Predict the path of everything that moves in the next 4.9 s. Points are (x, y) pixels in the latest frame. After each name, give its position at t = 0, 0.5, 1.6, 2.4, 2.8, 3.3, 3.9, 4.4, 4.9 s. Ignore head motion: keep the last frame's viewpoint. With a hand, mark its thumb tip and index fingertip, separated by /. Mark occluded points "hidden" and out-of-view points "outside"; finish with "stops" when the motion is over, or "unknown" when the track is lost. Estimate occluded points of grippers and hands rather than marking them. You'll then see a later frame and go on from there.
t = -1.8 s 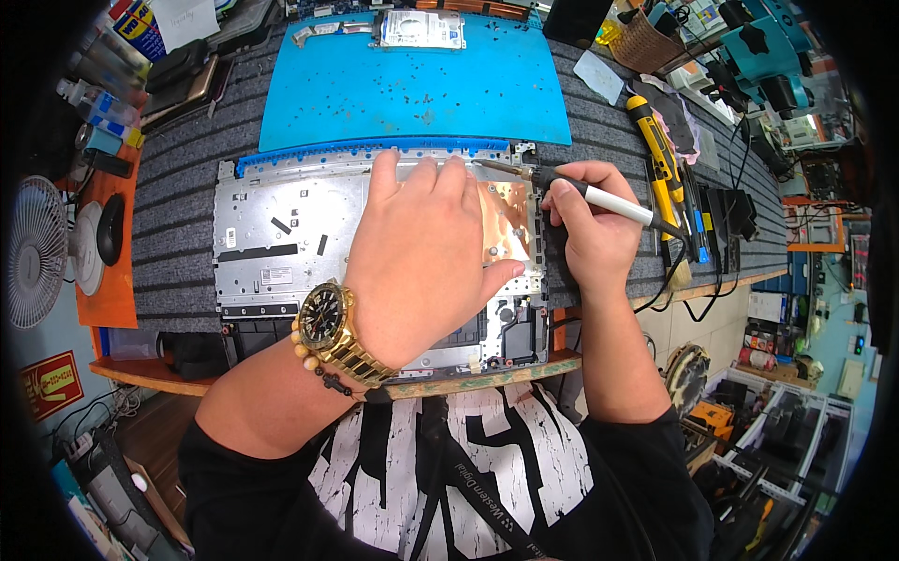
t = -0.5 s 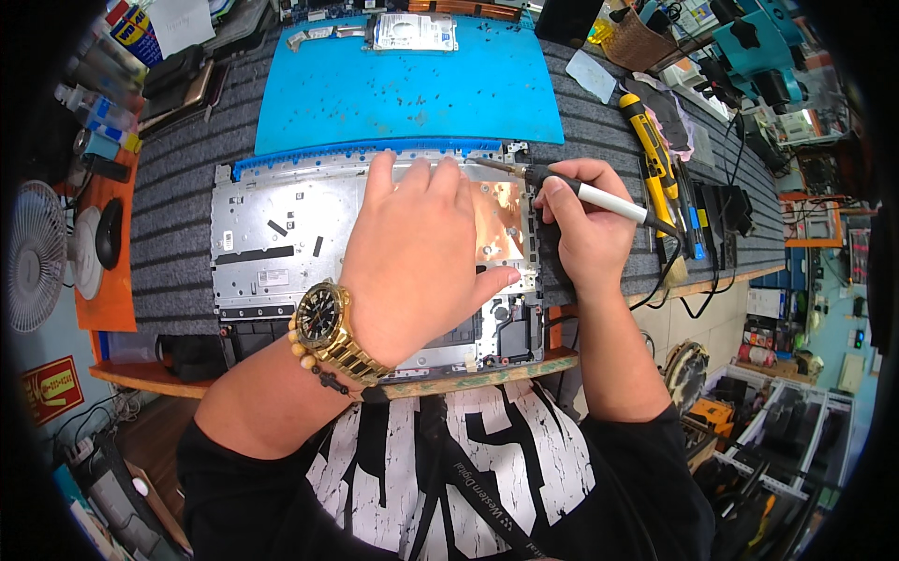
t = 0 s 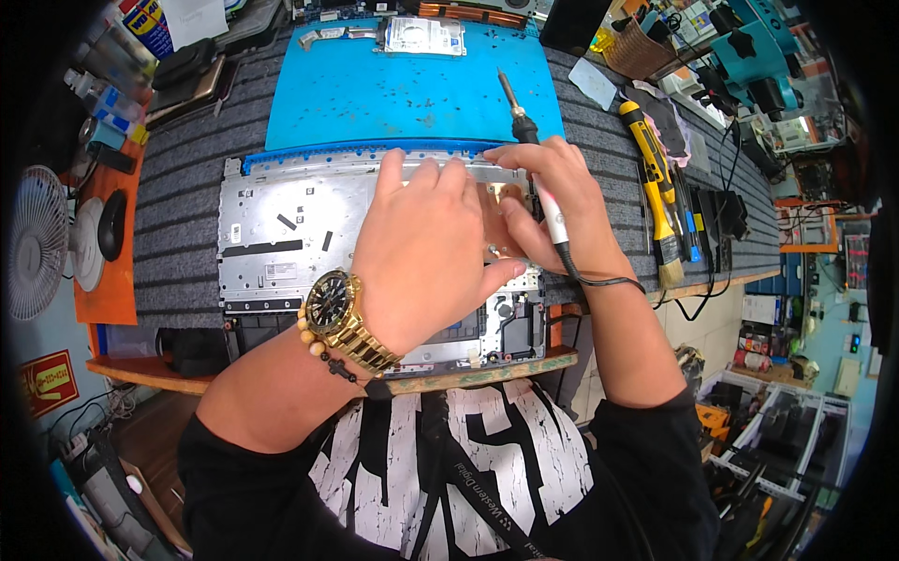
white-handled soldering iron: (538, 174) (579, 147) (552, 98) (534, 93) (547, 94) (559, 100) (564, 157) (543, 181) (539, 185)
left hand: (509, 266)/(468, 187) (510, 267)/(464, 191) (510, 265)/(462, 190) (508, 263)/(460, 189) (511, 220)/(466, 162) (381, 171)/(404, 156) (373, 215)/(404, 177) stops
right hand: (513, 203)/(506, 163) (537, 173)/(546, 125) (533, 89)/(532, 86) (519, 84)/(517, 85) (531, 84)/(526, 83) (548, 87)/(541, 87) (554, 143)/(548, 143) (526, 175)/(526, 166) (520, 179)/(521, 169)

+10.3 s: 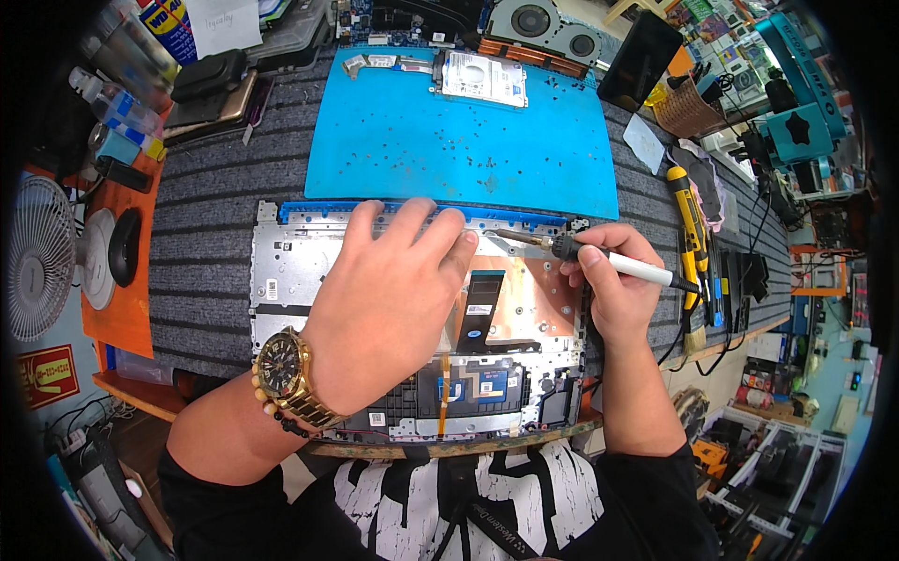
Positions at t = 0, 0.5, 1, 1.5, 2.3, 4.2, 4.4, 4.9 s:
white-handled soldering iron: (598, 257) (595, 259) (596, 257) (617, 258) (563, 241) (701, 166) (616, 182) (594, 187)
right hand: (581, 247)/(581, 239) (579, 250)/(578, 240) (579, 247)/(578, 240) (604, 246)/(603, 232) (512, 369)/(525, 235) (705, 156)/(692, 134) (601, 177)/(600, 166) (578, 183)/(580, 174)

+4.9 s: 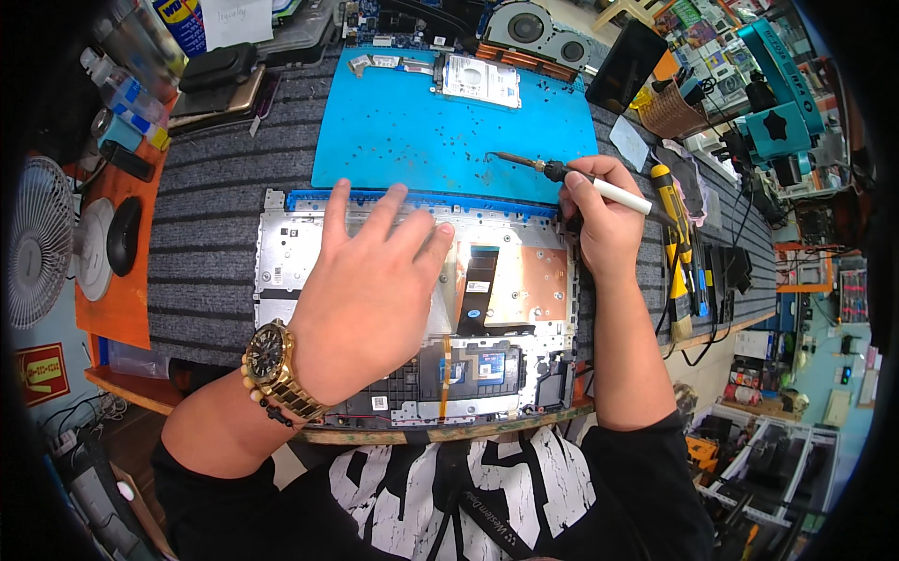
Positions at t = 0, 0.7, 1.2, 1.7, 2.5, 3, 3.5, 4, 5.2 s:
white-handled soldering iron: (584, 181) (592, 184) (596, 206) (575, 232) (570, 236) (568, 239) (570, 241) (598, 217) (580, 231)
right hand: (570, 177)/(571, 169) (577, 178)/(579, 171) (584, 202)/(585, 191) (557, 232)/(558, 220) (549, 235)/(553, 222) (550, 239)/(554, 224) (551, 242)/(556, 227) (581, 210)/(586, 197) (561, 231)/(565, 215)

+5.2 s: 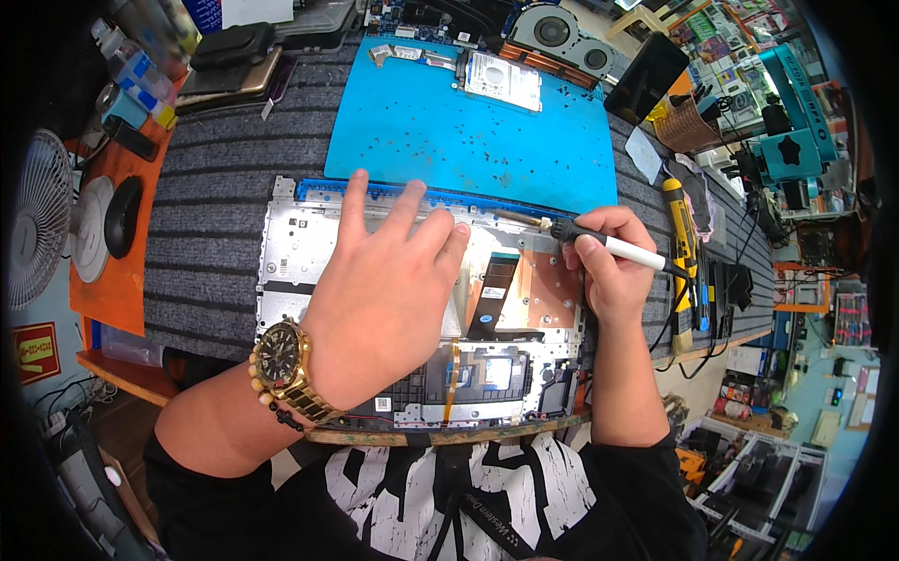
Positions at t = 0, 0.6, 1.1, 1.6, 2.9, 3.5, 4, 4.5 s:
white-handled soldering iron: (597, 240) (585, 246) stops
right hand: (578, 238)/(583, 223) (565, 243)/(570, 228) stops

